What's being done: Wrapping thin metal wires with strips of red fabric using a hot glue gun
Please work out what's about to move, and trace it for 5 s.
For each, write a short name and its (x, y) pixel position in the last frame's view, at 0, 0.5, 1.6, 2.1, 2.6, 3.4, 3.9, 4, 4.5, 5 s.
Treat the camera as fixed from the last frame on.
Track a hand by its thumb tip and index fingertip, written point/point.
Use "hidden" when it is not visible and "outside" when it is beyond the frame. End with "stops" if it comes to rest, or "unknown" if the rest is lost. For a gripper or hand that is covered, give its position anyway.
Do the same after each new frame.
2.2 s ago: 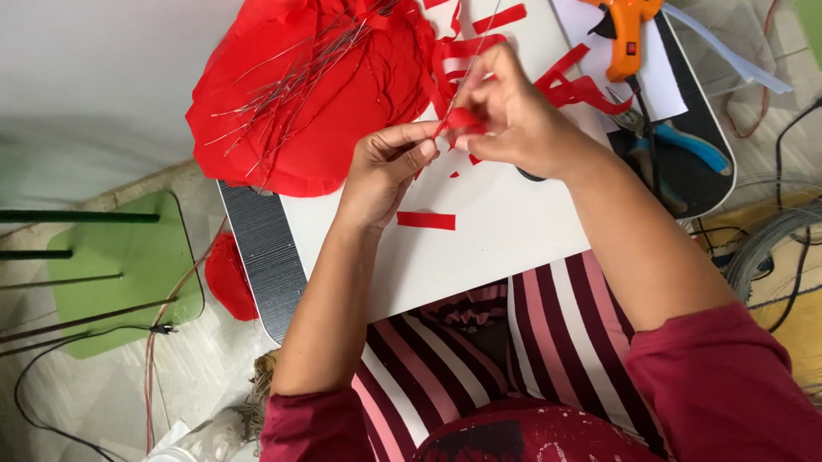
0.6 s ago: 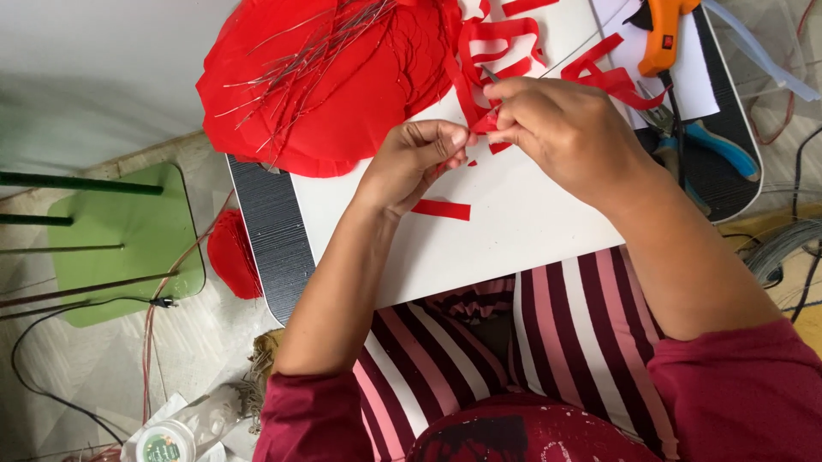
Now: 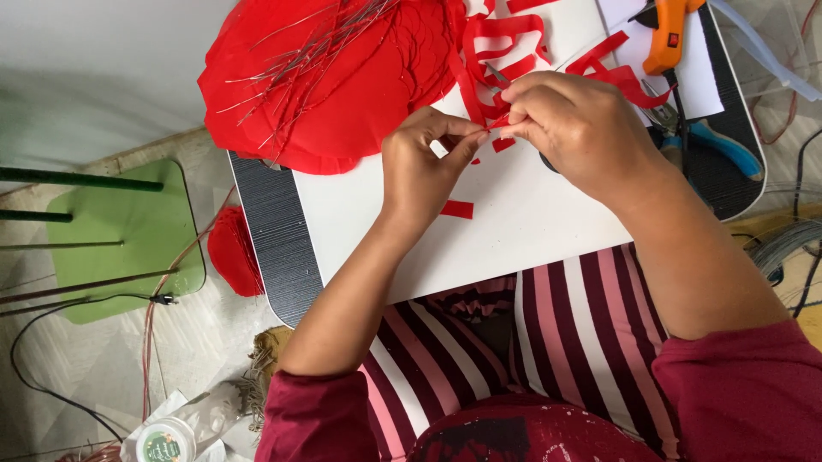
thin metal wire: (496, 126) (499, 91) (517, 71) (512, 77) (517, 78) (523, 74) (527, 68) (529, 67) (470, 56) (461, 49)
long red fabric strip: (614, 80) (615, 77) (610, 66) (614, 67) (612, 73) (620, 73) (621, 71) (623, 71) (580, 90) (585, 86)
orange hot glue gun: (670, 15) (670, 15) (670, 15) (670, 15) (670, 15) (670, 15) (670, 15) (670, 15) (670, 15) outside
left hand: (485, 137)/(480, 136) (473, 117)/(470, 117) (486, 116)/(483, 107) (473, 108)/(481, 103) (478, 131)/(477, 122) (487, 137)/(484, 104) (486, 131)/(493, 109) (488, 130)/(493, 110) (450, 119)/(448, 97) (442, 114)/(441, 91)
right hand: (500, 130)/(526, 122) (490, 118)/(511, 106) (488, 100)/(490, 96) (504, 99)/(501, 98) (496, 108)/(493, 102) (493, 112)/(494, 105) (503, 110)/(510, 107) (502, 107)/(512, 107) outside/(723, 39) (735, 11)/(736, 9)

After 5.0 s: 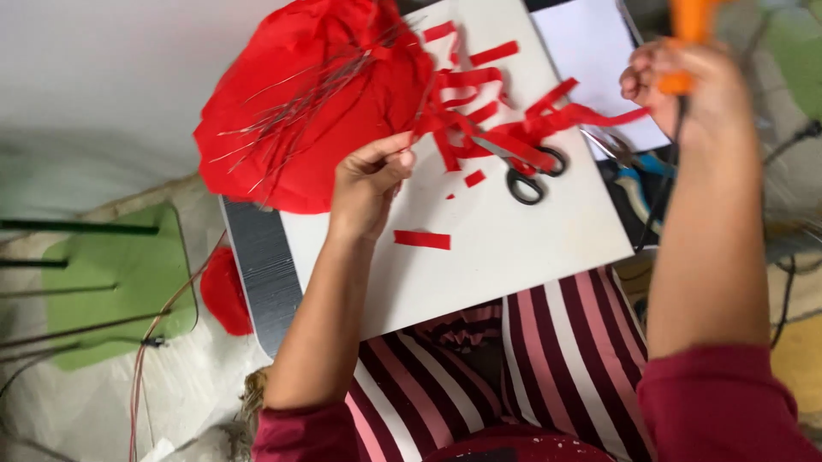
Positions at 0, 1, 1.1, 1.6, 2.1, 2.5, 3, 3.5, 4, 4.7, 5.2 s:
thin metal wire: (423, 103) (448, 109) (447, 110) (452, 113) (453, 114) (452, 114) (454, 115) (453, 116) (454, 117) (413, 104) (425, 139)
long red fabric strip: (533, 130) (515, 135) (514, 136) (517, 133) (517, 132) (517, 132) (518, 133) (517, 133) (519, 133) (477, 130) (458, 157)
orange hot glue gun: (691, 26) (519, 179) (518, 179) (531, 172) (533, 173) (532, 169) (537, 173) (531, 175) (540, 173) (555, 152) (525, 96)
left hand: (409, 158)/(408, 138) (422, 164)/(424, 143) (422, 164)/(423, 144) (423, 165)/(425, 147) (424, 166)/(426, 148) (423, 166)/(425, 149) (424, 168)/(426, 150) (426, 167)/(427, 150) (425, 168)/(427, 150) (403, 151)/(402, 131) (410, 198)/(414, 182)
right hand: (655, 63)/(657, 61) (503, 211)/(502, 205) (502, 212)/(503, 206) (510, 202)/(511, 200) (509, 203)/(512, 200) (512, 201)/(508, 190) (519, 204)/(516, 197) (513, 207)/(513, 209) (520, 203)/(519, 203) (530, 182)/(520, 169) (515, 145)/(550, 115)

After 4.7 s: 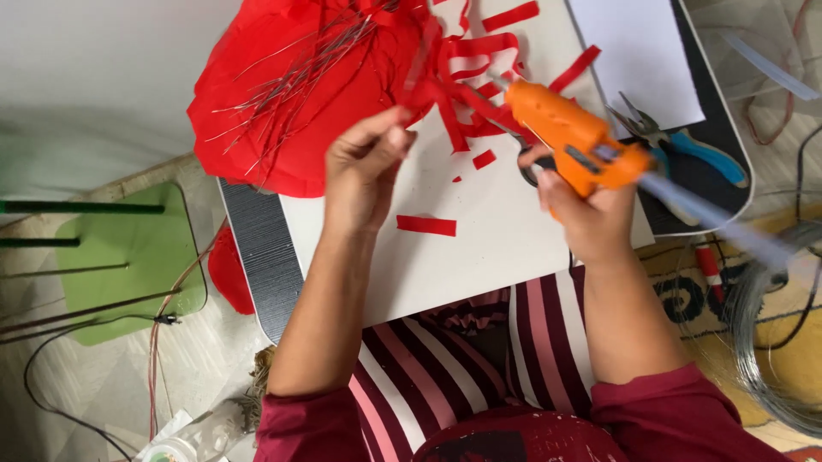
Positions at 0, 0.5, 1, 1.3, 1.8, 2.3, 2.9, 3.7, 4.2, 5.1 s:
thin metal wire: (414, 80) (423, 124) (450, 127) (418, 105) (434, 82) (451, 92) (452, 93) (456, 94) (460, 97) (432, 80)
long red fabric strip: (485, 109) (461, 144) (466, 141) (456, 136) (522, 119) (528, 119) (528, 119) (529, 117) (535, 112) (540, 121)
orange hot glue gun: (573, 136) (547, 79) (540, 87) (518, 104) (513, 185) (520, 173) (521, 175) (530, 174) (542, 168) (707, 32)
left hand: (403, 134)/(402, 111) (407, 190)/(411, 173) (432, 184)/(434, 177) (416, 166)/(424, 153) (416, 135)/(416, 115) (424, 145)/(425, 127) (425, 145)/(427, 128) (427, 146)/(429, 130) (430, 150)/(432, 131) (407, 140)/(408, 120)
right hand: (543, 170)/(532, 154) (528, 125)/(569, 92) (532, 128)/(563, 97) (510, 141)/(543, 107) (505, 206)/(505, 168) (507, 198)/(512, 163) (506, 199)/(506, 173) (513, 194)/(516, 175) (523, 192)/(522, 163) outside

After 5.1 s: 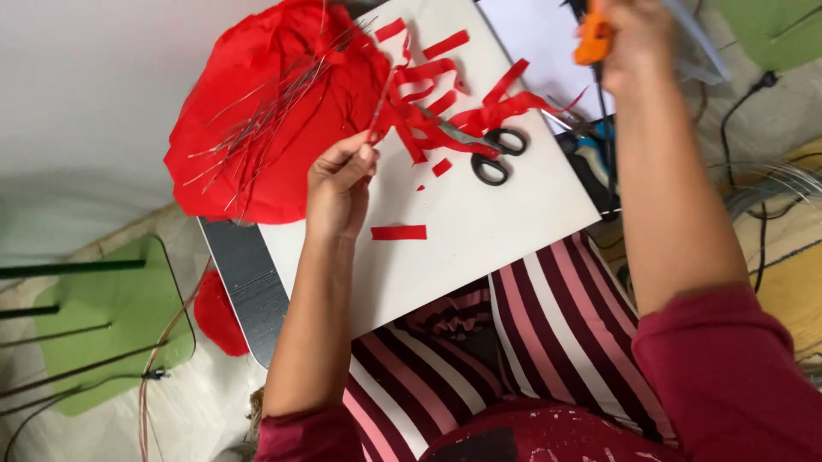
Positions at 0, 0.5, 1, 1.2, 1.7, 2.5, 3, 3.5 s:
thin metal wire: (384, 96) (387, 85) (389, 112) (403, 100) (414, 122) (435, 149) (430, 146) (435, 154)
long red fabric strip: (482, 119) (479, 120) (471, 119) (459, 121) (490, 104) (513, 97) (525, 101) (521, 100)
orange hot glue gun: (592, 28) (552, 8) (516, 32) stops
left hand: (370, 151)/(368, 134) (368, 153)/(369, 135) (378, 158)/(376, 141) (379, 156)/(381, 140) (389, 154)/(386, 141) (410, 174)/(412, 171) (413, 171)/(406, 146) (414, 170)/(417, 166)
right hand: outside/(608, 4) (544, 13)/(581, 11) (528, 26)/(555, 24) (426, 123)/(429, 94) (430, 136)/(442, 147) (439, 145)/(453, 151) (435, 141)/(453, 139) (440, 147)/(456, 150)

